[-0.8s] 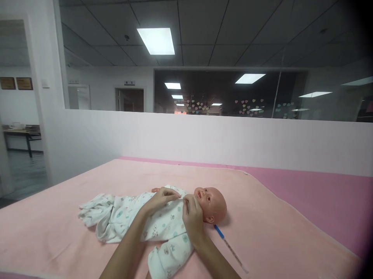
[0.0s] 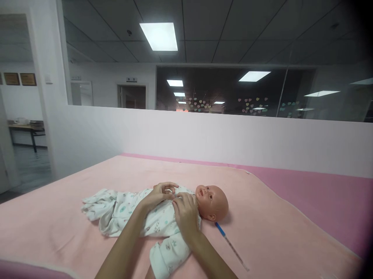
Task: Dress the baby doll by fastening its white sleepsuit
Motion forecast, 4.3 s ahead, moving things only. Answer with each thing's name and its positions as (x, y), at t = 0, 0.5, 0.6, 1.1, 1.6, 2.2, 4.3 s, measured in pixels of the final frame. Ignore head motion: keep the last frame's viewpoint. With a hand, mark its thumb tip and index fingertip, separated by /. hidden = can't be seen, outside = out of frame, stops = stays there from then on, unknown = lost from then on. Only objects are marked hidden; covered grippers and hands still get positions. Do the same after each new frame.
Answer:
white patterned baby sleepsuit: (148, 217) (149, 217) (149, 217) (148, 218) (143, 219) (142, 221) (138, 213)
left hand: (175, 197)/(178, 187) (176, 198)/(180, 187) (176, 197)/(180, 188) (162, 203)/(169, 192) (157, 201)/(165, 188) (158, 200)/(164, 186) (174, 185)/(178, 185)
right hand: (176, 202)/(173, 202) (177, 199)/(178, 198) (177, 199)/(177, 198) (179, 201)/(177, 205) (155, 206)/(155, 203) (159, 204)/(157, 203) unknown

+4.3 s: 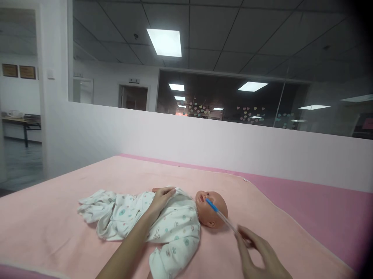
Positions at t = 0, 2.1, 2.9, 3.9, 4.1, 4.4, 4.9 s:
left hand: (176, 189)/(179, 189) (181, 209)/(184, 211) (171, 191)/(168, 195) stops

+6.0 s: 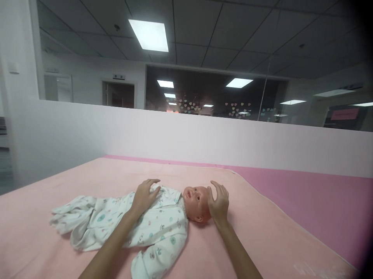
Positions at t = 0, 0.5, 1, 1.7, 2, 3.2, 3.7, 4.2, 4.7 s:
glass thermometer with blue end: hidden hidden hidden (183, 187) (190, 190) (210, 242) (211, 248) stops
left hand: (160, 187)/(160, 183) (165, 186)/(167, 192) (167, 189)/(169, 193) (169, 195)/(171, 192) (171, 208)/(174, 203) (168, 192)/(172, 198) (173, 204)/(175, 206) (171, 205)/(172, 211) (171, 202)/(174, 207)
right hand: (209, 189)/(210, 182) (170, 217)/(163, 214) (167, 199)/(166, 196) (197, 180)/(196, 178) (207, 176)/(208, 176) (210, 234)/(207, 234) (176, 212)/(172, 212) (175, 209)/(168, 208) (175, 208)/(169, 205)

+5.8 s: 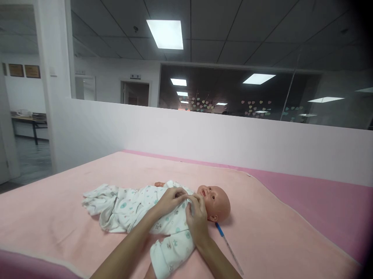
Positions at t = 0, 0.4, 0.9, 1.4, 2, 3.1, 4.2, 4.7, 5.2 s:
left hand: (188, 196)/(189, 198) (188, 201)/(189, 200) (187, 199)/(189, 200) (175, 202)/(178, 197) (175, 208)/(179, 196) (169, 192)/(170, 191) (160, 201)/(163, 198) (160, 196)/(164, 198) (157, 205)/(164, 196)
right hand: (192, 203)/(186, 197) (193, 202)/(187, 196) (194, 201)/(188, 197) (181, 207)/(175, 204) (180, 203)/(177, 203) (180, 204)/(176, 201) (164, 203)/(157, 206) (162, 203)/(156, 203) (161, 202)/(155, 202)

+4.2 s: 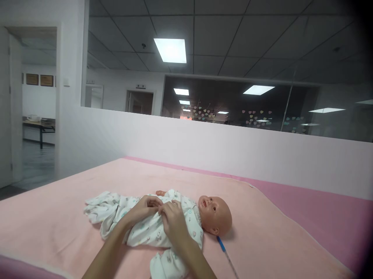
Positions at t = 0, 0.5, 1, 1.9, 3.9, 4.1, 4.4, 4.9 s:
white patterned baby sleepsuit: (146, 227) (146, 227) (146, 227) (142, 214) hidden (143, 212) (143, 223) (143, 222)

